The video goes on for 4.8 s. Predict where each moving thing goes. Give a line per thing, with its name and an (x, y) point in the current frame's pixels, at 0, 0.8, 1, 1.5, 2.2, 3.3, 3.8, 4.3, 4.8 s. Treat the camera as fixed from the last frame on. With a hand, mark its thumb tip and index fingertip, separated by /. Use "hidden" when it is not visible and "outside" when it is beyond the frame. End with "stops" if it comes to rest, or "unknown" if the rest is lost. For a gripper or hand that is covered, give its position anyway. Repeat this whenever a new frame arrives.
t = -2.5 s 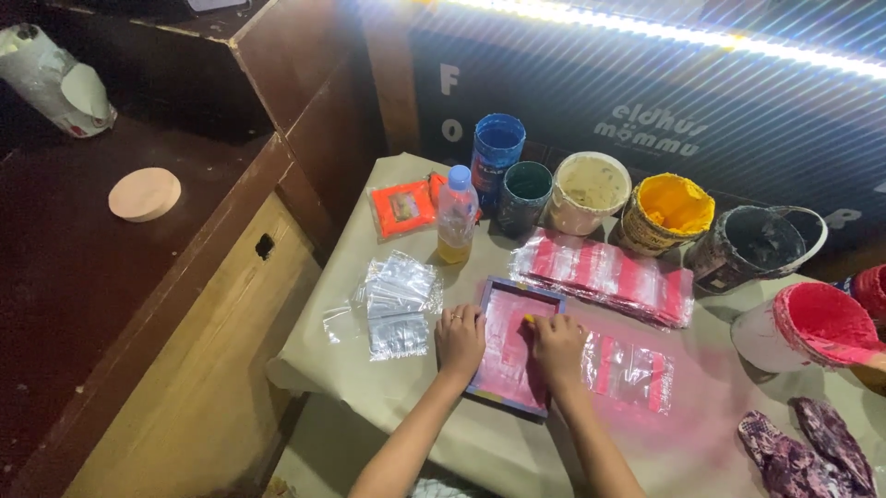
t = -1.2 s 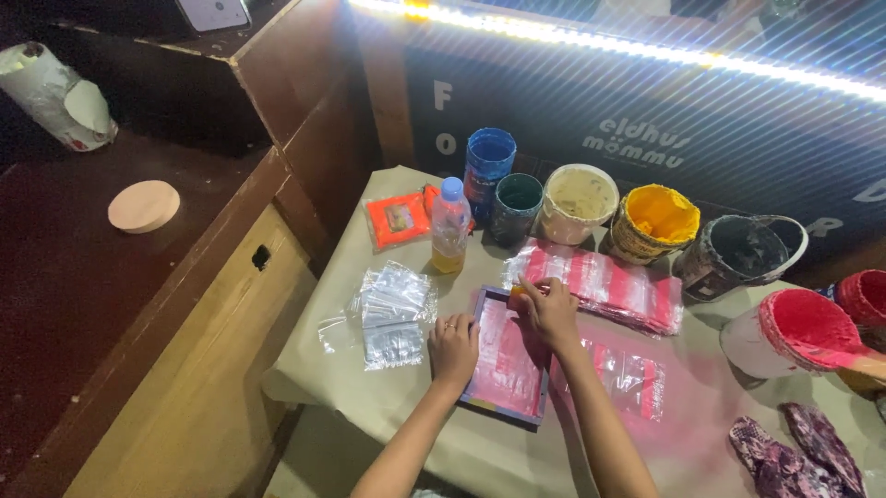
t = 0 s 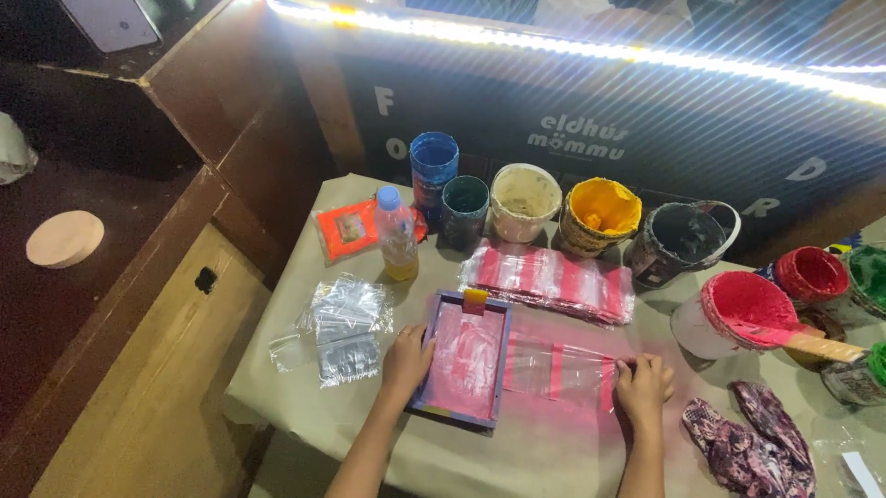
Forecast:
blue screen-printing frame with pink mesh: (464, 360) (461, 359) (433, 349) (405, 352) stops
clear plastic strip with pink stripes: (537, 369) (539, 370) (541, 363) (536, 362) (542, 363) (549, 346) (555, 285) (550, 277) (547, 279)
left hand: (432, 340)/(428, 324) (430, 338)/(424, 322) (403, 333)/(402, 319) (374, 337)/(366, 324) (457, 330)/(464, 326) (479, 309)/(482, 312) (482, 258)/(469, 244) (480, 254)/(466, 239) (475, 252)/(461, 247)
right hand: (621, 364)/(618, 367) (621, 363)/(620, 364) (624, 363)/(624, 365) (628, 364)/(629, 362) (627, 366)/(627, 363) (633, 360)/(638, 346) (642, 295)/(656, 281) (628, 282)/(646, 277) (630, 287)/(648, 285)

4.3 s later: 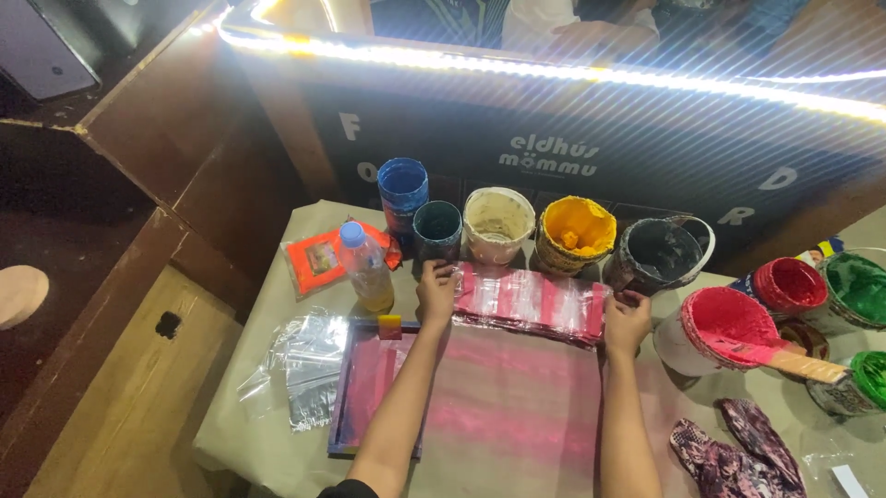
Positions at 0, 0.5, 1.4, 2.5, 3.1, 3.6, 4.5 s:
blue screen-printing frame with pink mesh: (378, 386) (378, 386) (378, 386) (378, 386) (389, 393) (514, 405) (632, 433)
plain clear plastic strip: hidden hidden (387, 310) (314, 358) (314, 358) (314, 358) (333, 354)
left hand: (457, 279)/(443, 264) (453, 275)/(439, 270) (455, 288)/(451, 269) (357, 365)/(349, 353) (354, 382)/(348, 382) (477, 392)/(472, 387) (375, 352)/(349, 332)
right hand: (609, 298)/(627, 292) (612, 302)/(630, 299) (603, 307)/(624, 300) (627, 354)/(633, 349) (628, 355)/(629, 351) (627, 354)/(628, 348) (543, 362)/(542, 349)

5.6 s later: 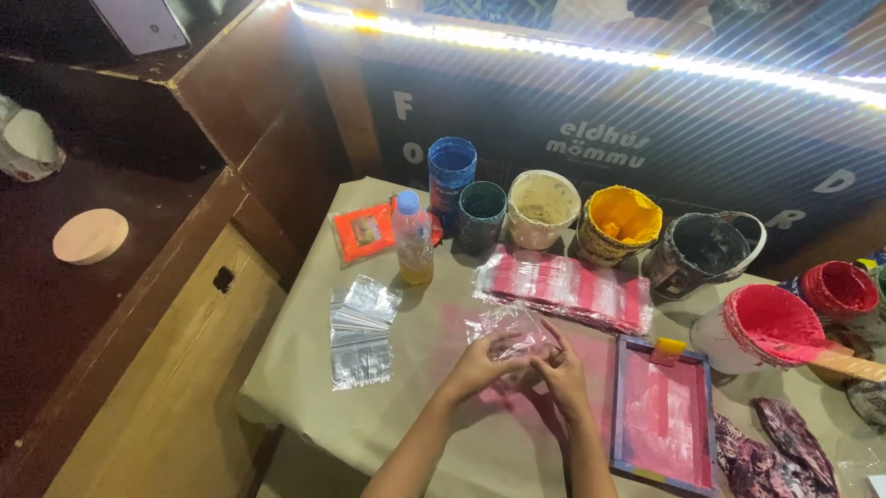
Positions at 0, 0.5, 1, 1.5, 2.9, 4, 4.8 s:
blue screen-printing frame with pink mesh: (663, 414) (663, 414) (663, 414) (663, 414) (661, 411) (605, 390) (598, 395)
plain clear plastic strip: (507, 336) (489, 329) (513, 354) (515, 362) (530, 359) stops
left hand: (530, 362)/(522, 334) (464, 297)/(465, 298) (439, 350)/(428, 333) (446, 364)/(437, 329) (542, 379)/(549, 370) (553, 416)/(560, 374) (545, 417)/(552, 374)
right hand: (524, 358)/(540, 319) (525, 379)/(536, 327) (586, 365)/(612, 324) (592, 364)/(606, 325) (702, 396)/(724, 370) (650, 387)/(658, 357) (647, 391)/(653, 364)

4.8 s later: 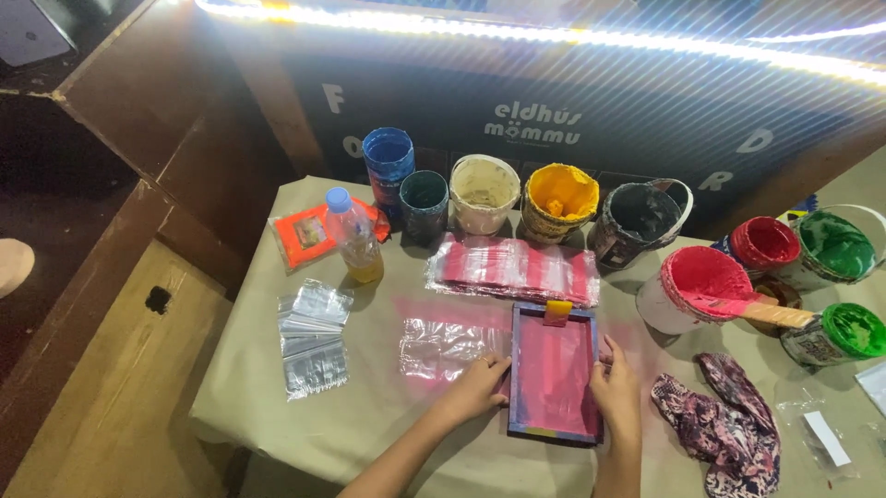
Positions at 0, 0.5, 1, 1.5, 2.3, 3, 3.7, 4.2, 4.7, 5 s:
wooden stirring stick coated in pink ink: (745, 308) (747, 309) (727, 290) (741, 300) (829, 330) (758, 323) (778, 335) (699, 347) (631, 353) (623, 355)
left hand: (507, 402)/(511, 359) (519, 404)/(519, 338) stops
right hand: (600, 364)/(606, 336) (778, 321)/(815, 333) (737, 301)/(762, 290) (765, 301)/(782, 294) outside (799, 368)/(812, 366) (835, 404)/(843, 398) (784, 386)/(782, 383) (693, 365)/(689, 354) (670, 368)/(668, 359)

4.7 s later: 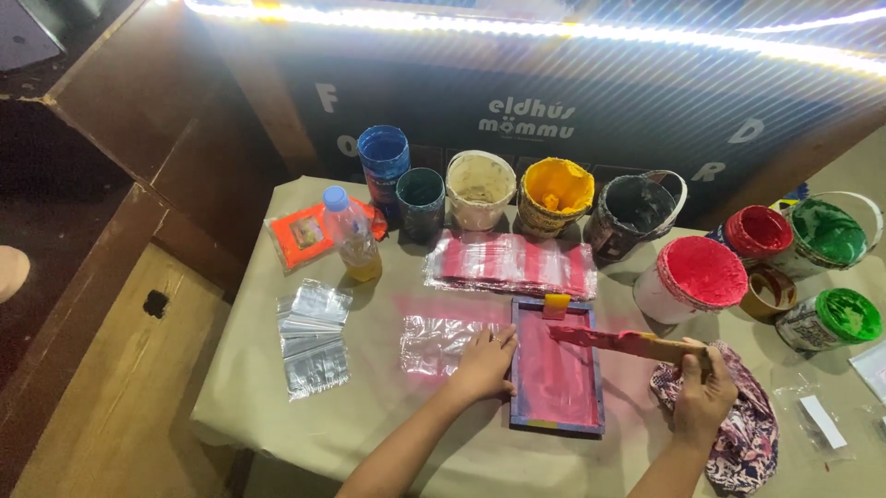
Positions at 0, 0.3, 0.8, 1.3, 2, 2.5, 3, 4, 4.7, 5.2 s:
small yellow squeegee: (555, 304) (555, 304) (555, 304) (555, 304) (555, 304) (552, 305) (558, 331) (558, 329) (564, 395) (562, 356)
wooden stirring stick coated in pink ink: (630, 343) (622, 345) (636, 339) (710, 341) (744, 297) stops
left hand: (515, 395)/(515, 335) (514, 395)/(515, 335) (516, 395)/(515, 335) (516, 395)/(516, 336) (515, 395)/(516, 335) (512, 397)/(514, 336) (516, 374)/(516, 338) (510, 387)/(517, 334) stops
right hand: (691, 353)/(687, 342) (669, 356)/(667, 347) (707, 367)/(704, 356) (801, 383)/(802, 375) (800, 320)/(831, 308) (559, 309)/(551, 292) (569, 335)/(562, 331) (557, 331)/(563, 328) (570, 407)/(572, 392) (561, 360)/(564, 353)

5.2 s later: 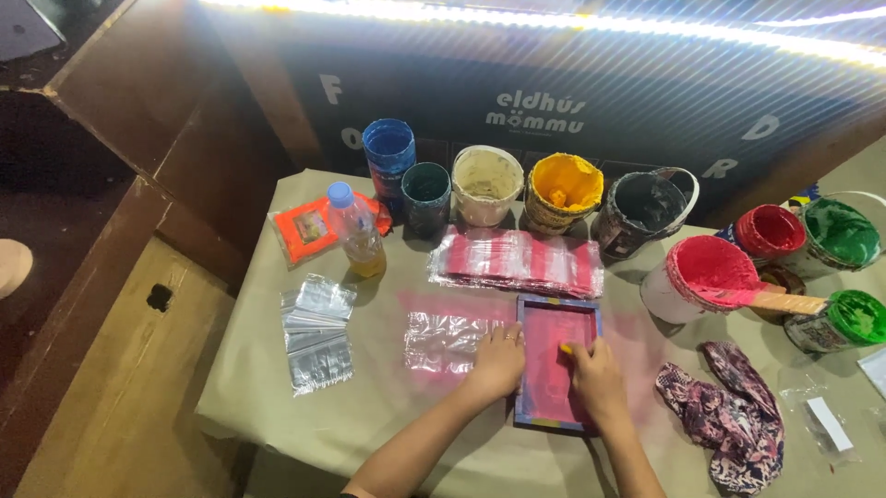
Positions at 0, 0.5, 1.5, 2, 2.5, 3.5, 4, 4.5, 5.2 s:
small yellow squeegee: (566, 353) (570, 379) (554, 372) (575, 361) (566, 347) (563, 343) (552, 377) (549, 333) (576, 350)
left hand: (511, 384)/(521, 332) (518, 390)/(520, 332) (517, 390)/(521, 333) (511, 383)/(521, 334) (514, 390)/(520, 333) (516, 392)/(521, 335) (516, 386)/(523, 333) (517, 354)/(522, 334) (514, 381)/(522, 332)
right hand: (565, 357)/(568, 350) (568, 388)/(581, 382) (560, 381)/(560, 367) (575, 365)/(587, 368) (565, 352)/(573, 347) (563, 347)/(571, 344) (562, 386)/(563, 379) (559, 336)/(550, 328) (581, 355)/(585, 349)

